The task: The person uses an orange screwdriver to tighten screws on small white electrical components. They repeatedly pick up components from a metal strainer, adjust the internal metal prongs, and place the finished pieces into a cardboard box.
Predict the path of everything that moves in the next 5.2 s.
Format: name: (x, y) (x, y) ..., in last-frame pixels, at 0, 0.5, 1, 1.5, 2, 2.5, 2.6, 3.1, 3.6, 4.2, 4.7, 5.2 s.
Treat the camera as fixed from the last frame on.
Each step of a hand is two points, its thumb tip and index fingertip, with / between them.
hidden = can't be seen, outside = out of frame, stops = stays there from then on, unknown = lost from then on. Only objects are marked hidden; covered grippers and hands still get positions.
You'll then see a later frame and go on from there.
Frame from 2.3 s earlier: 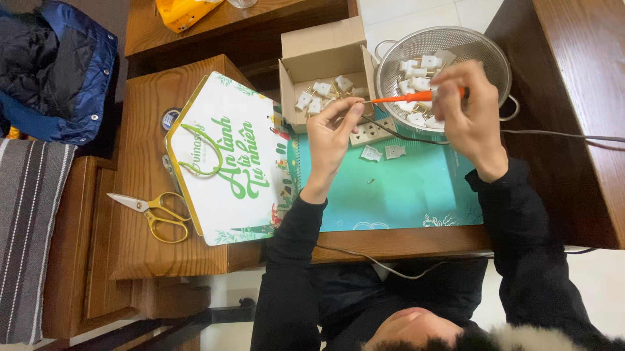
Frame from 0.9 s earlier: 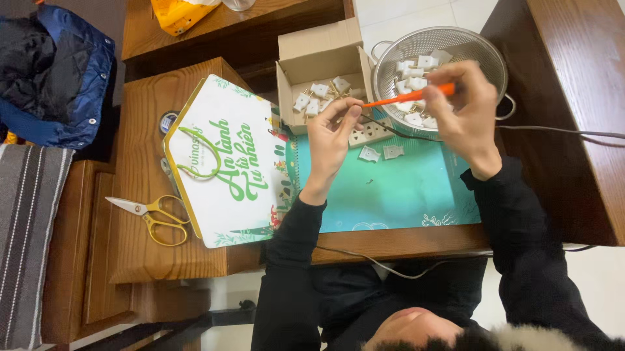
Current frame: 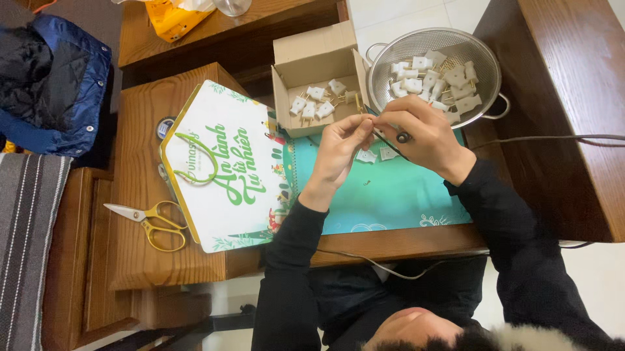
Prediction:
orange screwdriver: (406, 135) (405, 139) (414, 138) (411, 146) (430, 119) (422, 128) (416, 136) (431, 120) (428, 119) (420, 117) (420, 112) (414, 104)
brass plug prong: (369, 117) (370, 117) (371, 123) (371, 124) (371, 123) (372, 124) (372, 123) (357, 114) stops
left hand: (369, 122)/(375, 120) (370, 123)/(374, 118) (374, 128)/(375, 121) (373, 129)/(374, 122) (372, 129)/(374, 122) (373, 128)/(375, 124) (373, 127)/(376, 123) (358, 115)/(366, 112) stops
right hand: (380, 118)/(378, 121) (383, 118)/(380, 119) (380, 124)/(379, 125) (388, 120)/(382, 130) (387, 129)/(376, 125) (390, 122)/(383, 131) (390, 116)/(382, 129) (426, 144)/(409, 94) (431, 109)/(421, 114) (420, 108)/(414, 114) (406, 96)/(431, 93) (413, 104)/(429, 99)

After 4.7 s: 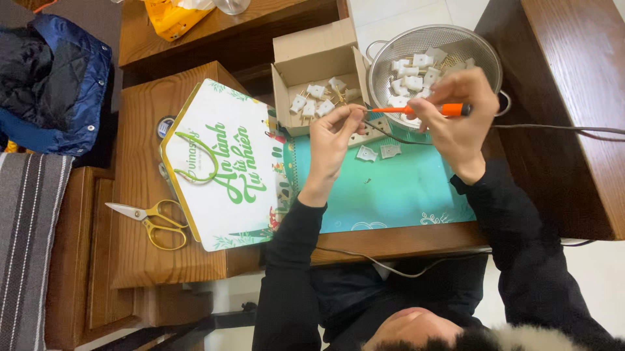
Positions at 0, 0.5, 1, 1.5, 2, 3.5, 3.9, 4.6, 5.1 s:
orange screwdriver: (420, 110) (414, 102) (414, 104) (414, 104) (414, 104) (411, 100) (411, 99) (418, 103) (421, 102)
right hand: (406, 94)/(430, 91) (413, 102)/(429, 96) (416, 110)/(424, 100) (414, 110)/(417, 99) (412, 105)/(421, 101) (412, 100)/(417, 92) (412, 101)/(423, 88) (427, 96)/(432, 103) (428, 89)/(432, 100)

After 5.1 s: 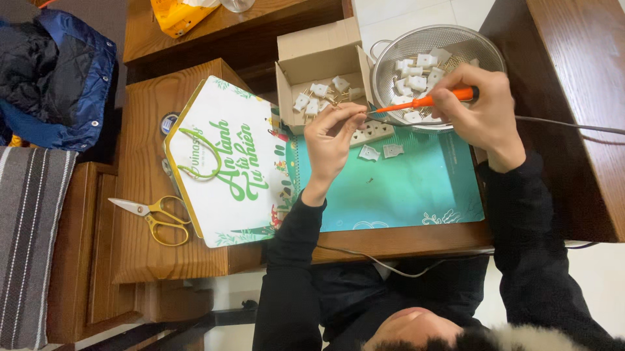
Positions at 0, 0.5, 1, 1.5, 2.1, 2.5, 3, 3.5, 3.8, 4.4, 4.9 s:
orange screwdriver: (425, 101) (430, 98) (433, 97) (433, 95) (438, 88) (402, 115) (427, 100) (416, 117) (416, 115) (420, 119) (416, 127)
black electrical cable: (521, 118) (525, 112) (528, 111) (531, 112) (528, 123) (524, 132) (524, 124) stops
brass plug prong: (363, 113) (366, 114) (370, 117) (371, 116) (365, 109) (373, 115) (375, 116) (377, 116) (375, 114) (378, 115) (379, 120)
left hand: (362, 117)/(363, 110) (367, 117)/(366, 111) (368, 118)/(370, 112) (370, 119)/(369, 113) (362, 112)/(364, 107) (367, 116)/(374, 112) (369, 117)/(375, 112) (376, 119)/(380, 108) (376, 121)/(374, 103) (379, 124)/(376, 111) (379, 127)/(377, 119)
right hand: (432, 88)/(435, 99) (440, 93)/(447, 88) (439, 86)/(453, 82) (443, 81)/(451, 83) (441, 80)/(455, 77) (384, 122)/(382, 107) (397, 100)/(394, 96) (383, 118)/(382, 114) stops

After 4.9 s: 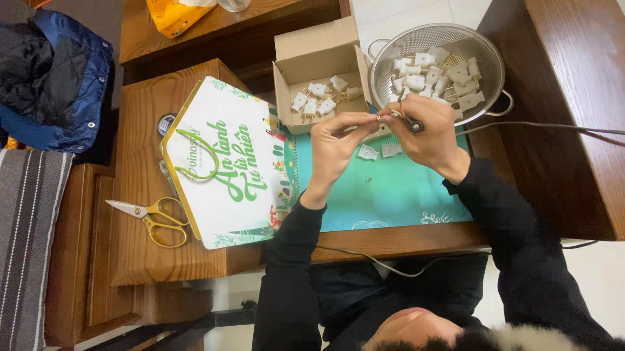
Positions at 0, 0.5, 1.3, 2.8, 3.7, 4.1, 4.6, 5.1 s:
orange screwdriver: (415, 126) (420, 141) (421, 143) (419, 130) (422, 112) (421, 107) (419, 108) (416, 114)
brass plug prong: (378, 119) (380, 128) (384, 124) (380, 117) (371, 112) (353, 102) (357, 105) (366, 108)
left hand: (377, 126)/(375, 118) (383, 128)/(382, 127) (386, 131)/(383, 124) (384, 126)/(379, 111) (376, 117)/(377, 111) (356, 108)/(358, 100) (359, 111)/(361, 101) (364, 112)/(366, 101)
right hand: (382, 113)/(382, 114) (388, 121)/(385, 126) (389, 121)/(388, 122) (388, 110)/(386, 108) (379, 112)/(386, 107) (400, 93)/(392, 98) (385, 108)/(385, 99) (382, 114)/(383, 111)

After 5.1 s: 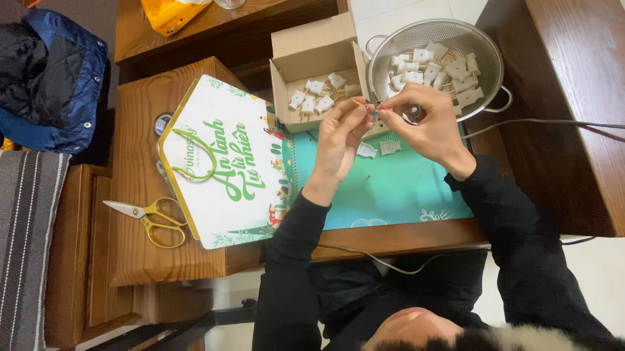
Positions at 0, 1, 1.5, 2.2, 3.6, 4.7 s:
orange screwdriver: (414, 111) (412, 111) (412, 115) (408, 115) (415, 110) (429, 93)
right hand: (379, 111)/(381, 108) (381, 109)/(381, 107) (379, 109)/(383, 109) (373, 111)/(375, 109) (375, 112)/(388, 105) (457, 89)/(455, 80)

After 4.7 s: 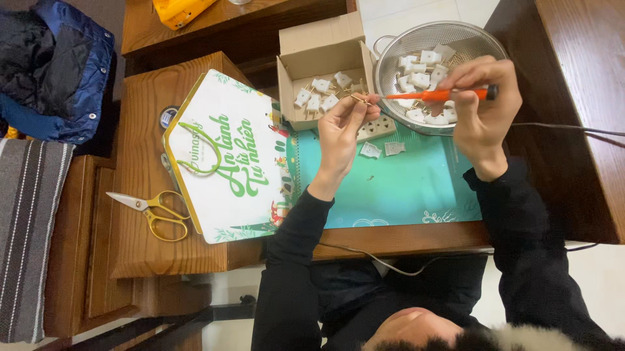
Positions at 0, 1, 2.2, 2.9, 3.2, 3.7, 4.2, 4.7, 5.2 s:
orange screwdriver: (439, 95) (437, 99) (429, 96) (426, 91) (426, 92) (424, 91) (431, 86) (420, 88) (417, 90)
left hand: (363, 104)/(372, 103) (375, 110)/(383, 108) (371, 106)/(378, 105) (368, 105)/(374, 104) (367, 105)/(373, 105) (366, 105)/(371, 104) (365, 107)/(370, 103) (352, 103)/(354, 91) (357, 102)/(360, 90)
right hand: (468, 91)/(465, 82) (448, 88)/(467, 88) (439, 77)/(450, 89) (436, 83)/(446, 73) (429, 86)/(438, 87) (420, 87)/(435, 90) (435, 79)/(448, 85) (427, 83)/(438, 86) (422, 82)/(434, 87)

